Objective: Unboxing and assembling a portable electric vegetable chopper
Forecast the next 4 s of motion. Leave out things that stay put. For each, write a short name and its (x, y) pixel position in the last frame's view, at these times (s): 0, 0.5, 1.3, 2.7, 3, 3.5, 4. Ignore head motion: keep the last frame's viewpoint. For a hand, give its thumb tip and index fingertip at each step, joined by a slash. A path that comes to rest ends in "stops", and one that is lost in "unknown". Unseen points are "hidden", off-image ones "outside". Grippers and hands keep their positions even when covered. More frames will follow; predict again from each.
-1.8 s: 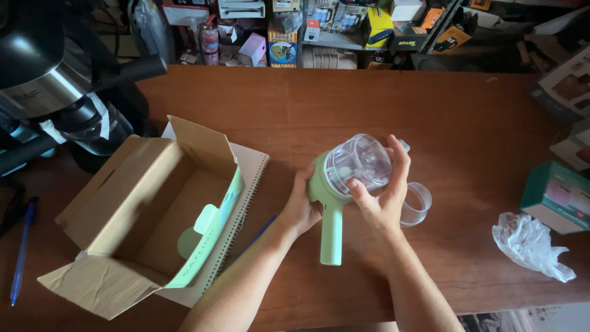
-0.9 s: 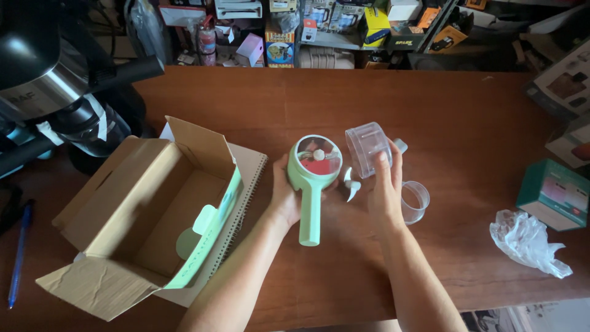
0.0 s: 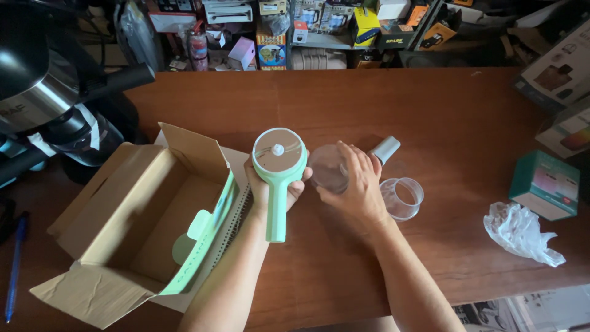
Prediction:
mint green chopper body with handle: (278, 179) (284, 181) (299, 189) (305, 189) stops
clear plastic chopper bowl: (331, 168) (341, 175) stops
chopping blade with white hub: (346, 177) (346, 177) (349, 155) (360, 152) (354, 159) (347, 160) (339, 164)
round metal slicing disc: (278, 150) (286, 153) (308, 162) (315, 165) stops
left hand: (251, 147)/(286, 152) (258, 146)/(288, 154) (277, 159)/(302, 157) (282, 155)/(310, 154) stops
right hand: (317, 197)/(338, 145) (340, 191)/(349, 146) (348, 164)/(358, 145) (365, 158)/(384, 133) (354, 167)/(363, 142) (342, 171)/(354, 147) (334, 172)/(346, 157)

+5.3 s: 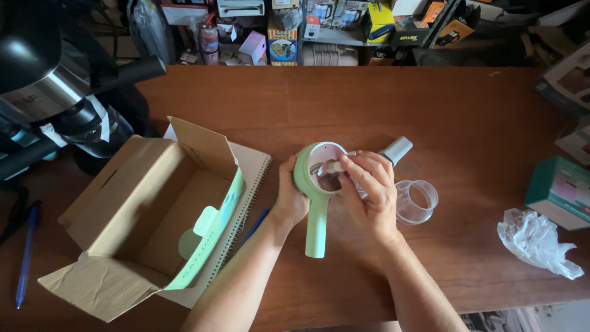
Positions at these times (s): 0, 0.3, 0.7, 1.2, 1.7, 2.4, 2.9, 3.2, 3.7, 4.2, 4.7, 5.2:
mint green chopper body with handle: (314, 191) (315, 191) (315, 191) (313, 189) (313, 178) (313, 172) (317, 171) (312, 169) (313, 170) (315, 171) stops
chopping blade with white hub: (335, 167) (335, 166) (336, 167) (338, 167) (342, 167) (349, 161) (351, 161) (346, 163) (347, 166) (348, 166) stops
round metal slicing disc: (327, 167) (329, 166) (329, 167) (329, 167) (334, 166) (337, 164) (341, 165) (337, 163) (338, 167) (340, 168) stops
left hand: (295, 153)/(322, 152) (296, 154)/(322, 153) (297, 155)/(322, 154) (293, 151)/(320, 147) (307, 165)/(298, 136) (327, 192)/(293, 134) (330, 201)/(293, 130) (326, 201)/(293, 130) (331, 200)/(297, 133) (335, 201)/(299, 134) stops
right hand: (339, 177)/(344, 157) (341, 176)/(346, 157) (340, 176)/(345, 156) (348, 174)/(349, 160) (346, 173)/(357, 160) (344, 172)/(355, 156) (347, 172)/(357, 155) (347, 173)/(352, 161) (349, 175)/(354, 166) (352, 174)/(356, 162) stops

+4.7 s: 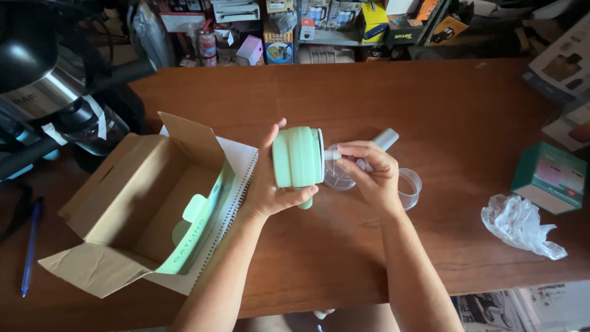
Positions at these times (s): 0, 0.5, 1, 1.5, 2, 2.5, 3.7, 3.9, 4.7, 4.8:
mint green chopper body with handle: (299, 160) (302, 161) (301, 164) (306, 173) (303, 177) (302, 179) (299, 179) (301, 180) (297, 177) (296, 178)
chopping blade with white hub: (332, 154) (335, 155) (331, 153) (323, 148) (318, 148) (315, 148) (312, 148) (311, 148) stops
round metal slicing disc: (322, 155) (324, 156) (321, 154) (317, 150) (312, 150) (313, 151) (310, 151) (310, 151) (305, 149) (304, 149)
left hand: (318, 189)/(274, 125) (320, 189)/(278, 125) (313, 179)/(273, 121) (292, 139)/(323, 152) (288, 138)/(325, 155) (288, 138)/(324, 158) (284, 140)/(316, 161) (282, 151)/(313, 165) (274, 151)/(309, 160) (274, 151)/(309, 160)
right hand: (335, 163)/(339, 152) (337, 163)/(341, 150) (337, 161)/(344, 152) (339, 166)/(331, 141) (324, 180)/(326, 141) (320, 183)/(325, 144) (314, 189)/(322, 146) (317, 186)/(328, 142) (389, 210)/(401, 169) (393, 211)/(401, 173)

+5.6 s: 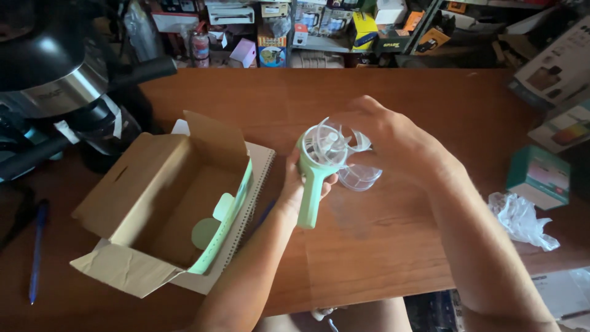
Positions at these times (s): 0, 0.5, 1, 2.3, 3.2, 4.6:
mint green chopper body with handle: (315, 172) (314, 172) (314, 174) (323, 164) (338, 183) (347, 190)
clear open-ended plastic chute: (332, 140) (324, 144) (325, 145) (344, 150) (389, 185) (412, 193)
chopping blade with white hub: (329, 140) (326, 140) (329, 140) (349, 143) (380, 180) (391, 186)
round metal slicing disc: (324, 146) (322, 145) (324, 146) (339, 148) (363, 178) (372, 181)
left hand: (298, 146)/(332, 153) (297, 142)/(328, 155) (299, 140)/(327, 153) (325, 152)/(336, 146) (350, 212)/(316, 139) (366, 211)/(332, 145)
right hand: (357, 162)/(329, 124) (339, 165)/(317, 123) (341, 164)/(318, 123) (361, 166)/(346, 129) (405, 206)/(393, 187) (422, 216)/(409, 190)

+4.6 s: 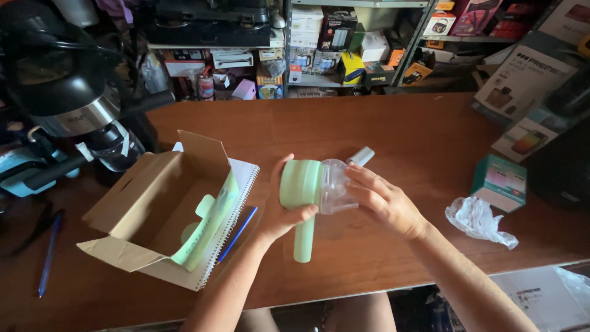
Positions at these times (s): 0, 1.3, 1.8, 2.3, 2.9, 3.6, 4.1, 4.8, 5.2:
mint green chopper body with handle: (301, 194) (275, 183) (279, 186) (276, 183) (279, 179) (278, 183) (272, 184) stops
clear open-ended plastic chute: (339, 186) (377, 190) (371, 189) stops
chopping blade with white hub: (335, 187) (385, 191) (371, 188) stops
round metal slicing disc: (322, 185) (285, 160) (292, 166) (291, 164) (311, 159) (301, 164) (292, 166) stops
left hand: (317, 211)/(289, 157) (261, 161)/(286, 162) (271, 165)/(290, 171) (272, 151)/(294, 158) (265, 162)/(290, 166) (272, 159)/(296, 167) (269, 155)/(295, 159) stops
right hand: (356, 209)/(346, 188) (383, 201)/(384, 169) (349, 184)/(348, 167) (278, 187)/(295, 140) (293, 180)/(319, 131) (288, 192)/(313, 148) (280, 191)/(305, 143) (282, 192)/(303, 144) (285, 195)/(299, 144)

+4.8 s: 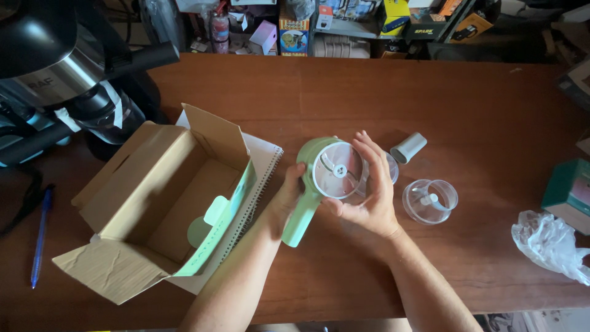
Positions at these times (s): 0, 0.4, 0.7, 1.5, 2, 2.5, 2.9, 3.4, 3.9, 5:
clear open-ended plastic chute: (430, 200) (430, 200) (430, 200) (430, 200) (429, 204) (421, 200) (412, 203) (449, 213) (453, 217) (453, 217)
chopping blade with white hub: (430, 198) (430, 198) (430, 198) (430, 198) (429, 202) (418, 196) (400, 205) (387, 201) hidden (382, 205)
left hand: (310, 146)/(338, 152) (308, 148)/(339, 158) (309, 161)/(336, 170) (299, 152)/(334, 165) (292, 151)/(332, 167) (290, 151)/(333, 168) (292, 152)/(333, 167) (294, 151)/(332, 165) (296, 152)/(334, 166) (299, 150)/(334, 166)
right hand: (322, 204)/(357, 141) (327, 209)/(351, 142) (328, 208)/(348, 143) (344, 204)/(366, 133) (420, 222)/(448, 181) (409, 225)/(439, 196) (407, 224)/(417, 211) (445, 222)/(465, 204) (374, 215)/(378, 191) (381, 223)/(388, 200)

